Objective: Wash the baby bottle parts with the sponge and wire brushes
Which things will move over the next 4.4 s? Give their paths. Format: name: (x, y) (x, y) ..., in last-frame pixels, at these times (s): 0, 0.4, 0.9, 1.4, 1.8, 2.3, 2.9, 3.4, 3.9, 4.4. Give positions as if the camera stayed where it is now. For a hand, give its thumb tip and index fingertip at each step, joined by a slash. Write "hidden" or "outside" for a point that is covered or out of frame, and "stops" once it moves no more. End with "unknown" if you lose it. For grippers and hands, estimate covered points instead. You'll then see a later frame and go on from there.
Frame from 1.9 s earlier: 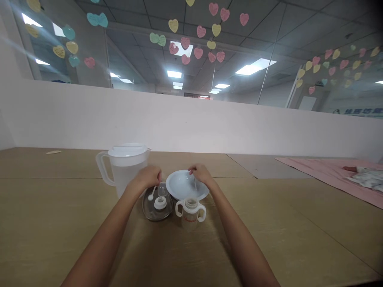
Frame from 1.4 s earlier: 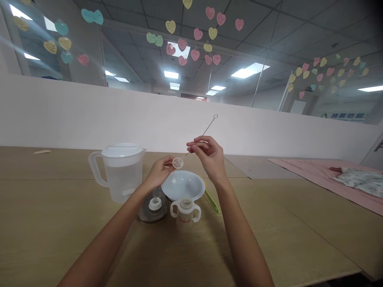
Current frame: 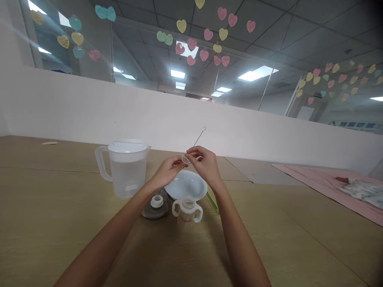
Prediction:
thin wire brush: (195, 143) (201, 156) (196, 157) (199, 153) (217, 151) (243, 160) (188, 180) (187, 186) stops
bottle straw with round disc: (184, 161) (189, 166) (192, 163) (188, 157) (200, 161) (185, 159) (184, 166) (184, 165) (188, 177) (189, 189)
left hand: (187, 163)/(190, 162) (189, 169)/(192, 168) (194, 167)/(197, 166) (190, 160)/(193, 157) (193, 166)/(196, 164) (183, 162)/(185, 161) (182, 167)/(184, 166) (184, 167)/(184, 169) (168, 188)/(166, 191) (158, 193)/(159, 194)
right hand: (187, 155)/(187, 154) (216, 140)/(207, 146) (199, 148)/(192, 152) (190, 152)/(186, 153) (230, 139)/(221, 144) (257, 154)/(254, 156) (201, 170)/(201, 166) (186, 172)/(180, 164) (187, 178)/(184, 177) (191, 194)/(189, 193)

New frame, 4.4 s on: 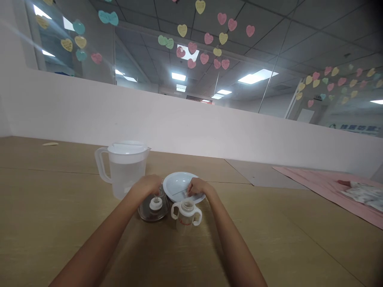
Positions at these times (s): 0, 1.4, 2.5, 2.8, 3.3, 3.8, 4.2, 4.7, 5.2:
bottle straw with round disc: (189, 191) (184, 194) (188, 204) (188, 204) (188, 204) (188, 204) (188, 204) (188, 204) hidden
white bottle collar ring: (156, 204) (155, 205) (187, 169) (186, 171) (191, 172) (206, 185) (202, 193) (201, 197) (196, 199)
clear silicone nipple: (156, 201) hidden hidden hidden (186, 170) (207, 180) (203, 187) (201, 191) (196, 193)
left hand: (157, 196)/(158, 196) (155, 202)/(160, 196) (182, 173)/(188, 179) (181, 168)/(189, 172) (183, 169)/(186, 159) (193, 209)/(195, 203) (191, 204)/(189, 205) (192, 204)/(189, 203) (189, 203)/(190, 200)
right hand: (190, 197)/(188, 195) (189, 200)/(187, 198) (178, 174)/(177, 170) (178, 173)/(175, 169) (179, 176)/(182, 176) (205, 183)/(202, 181) (203, 190)/(198, 189) (201, 193)/(198, 190) (197, 195)/(196, 192)

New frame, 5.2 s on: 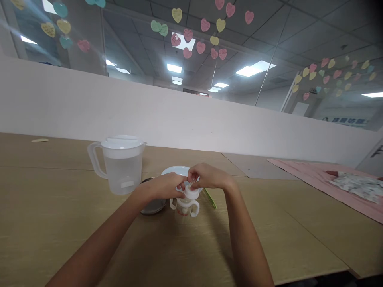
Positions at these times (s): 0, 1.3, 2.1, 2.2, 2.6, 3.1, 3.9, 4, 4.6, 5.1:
white bottle collar ring: (191, 192) (188, 193) (186, 197) stops
clear silicone nipple: (192, 186) (189, 188) (186, 191) stops
clear bottle cap: hidden hidden hidden hidden hidden hidden (156, 185) (154, 182) (184, 182) (184, 186)
left hand: (185, 196)/(186, 193) (181, 213)/(188, 195) (181, 211)/(189, 191) (181, 211)/(188, 193) (182, 214)/(186, 196) (182, 212)/(184, 197) (161, 191)/(162, 184) (156, 186)/(156, 179) (184, 191)/(188, 169) (183, 198)/(189, 176)
right hand: (193, 188)/(192, 185) (195, 184)/(186, 189) (181, 186)/(189, 187) (183, 189)/(187, 186) (183, 188)/(183, 181) (182, 190)/(179, 181) (185, 189)/(191, 188) (185, 187)/(191, 187) (190, 189)/(185, 176) (189, 195)/(187, 184)

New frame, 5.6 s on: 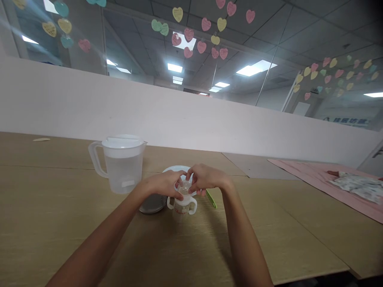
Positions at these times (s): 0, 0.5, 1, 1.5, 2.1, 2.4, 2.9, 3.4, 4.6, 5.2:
left hand: (183, 200)/(187, 181) (182, 203)/(187, 184) (178, 208)/(188, 177) (181, 205)/(188, 178) (181, 206)/(188, 184) (181, 208)/(189, 184) (182, 208)/(188, 185) (181, 208)/(188, 184) (178, 208)/(184, 195) (179, 212)/(189, 197)
right hand: (189, 195)/(187, 183) (189, 195)/(187, 183) (191, 196)/(187, 179) (189, 192)/(186, 177) (182, 195)/(188, 190) (182, 192)/(187, 188) (182, 191)/(187, 187) (183, 191)/(187, 186) (187, 194)/(188, 190) (177, 194)/(186, 193)

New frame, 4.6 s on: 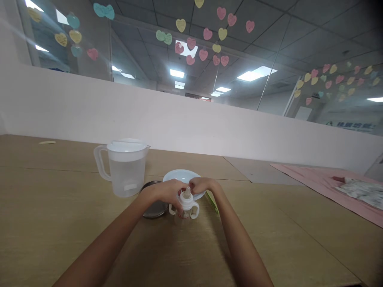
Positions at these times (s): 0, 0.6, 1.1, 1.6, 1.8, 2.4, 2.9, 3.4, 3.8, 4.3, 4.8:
bottle straw with round disc: hidden hidden hidden hidden hidden (192, 166) (174, 178) (176, 181) (178, 184) (182, 189) (182, 189)
white bottle collar ring: (187, 200) (187, 200) (186, 200) (187, 198) (189, 189) (211, 148) (209, 152) (193, 164) (184, 160) (183, 161) (182, 170)
clear silicone nipple: (187, 193) (187, 195) (187, 194) (189, 191) (190, 182) (217, 146) (215, 150) (197, 160) (186, 159) (192, 159) (201, 164)
left hand: (182, 213)/(187, 199) (183, 217)/(192, 201) (181, 217)/(186, 204) (180, 218)/(187, 203) (180, 218)/(189, 199) (187, 169)/(189, 169) (175, 182)/(176, 175) (195, 175)/(188, 150) (188, 169)/(187, 147) (193, 168)/(188, 145) (190, 174)/(187, 164)
right hand: (190, 198)/(191, 195) (181, 198)/(190, 197) (191, 207)/(182, 197) (194, 190)/(188, 192) (197, 180)/(191, 182) (224, 146)/(223, 142) (221, 148)/(219, 146) (197, 156)/(198, 157) (180, 164)/(184, 150) (189, 157)/(182, 155) (197, 165)/(199, 164)

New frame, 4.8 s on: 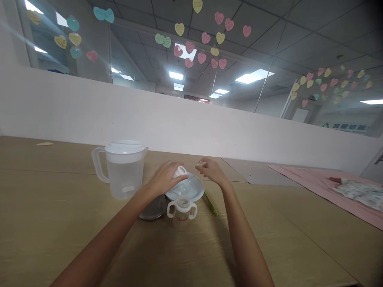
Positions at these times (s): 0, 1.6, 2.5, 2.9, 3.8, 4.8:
white bottle collar ring: (180, 172) (176, 194) stops
clear silicone nipple: (199, 166) (186, 192) stops
translucent pitcher with white lid: (126, 170) (126, 170) (145, 163) (145, 162) (144, 164) (146, 178)
left hand: (188, 176)/(186, 166) (111, 143)/(109, 140) (162, 180)/(161, 145) (162, 180)/(163, 145) (160, 181)/(163, 146) (159, 182)/(162, 147)
right hand: (195, 167)/(197, 166) (240, 161)/(235, 154) (230, 160)/(226, 158) (225, 160)/(222, 158) (227, 158)/(223, 157) (214, 177)/(216, 178)

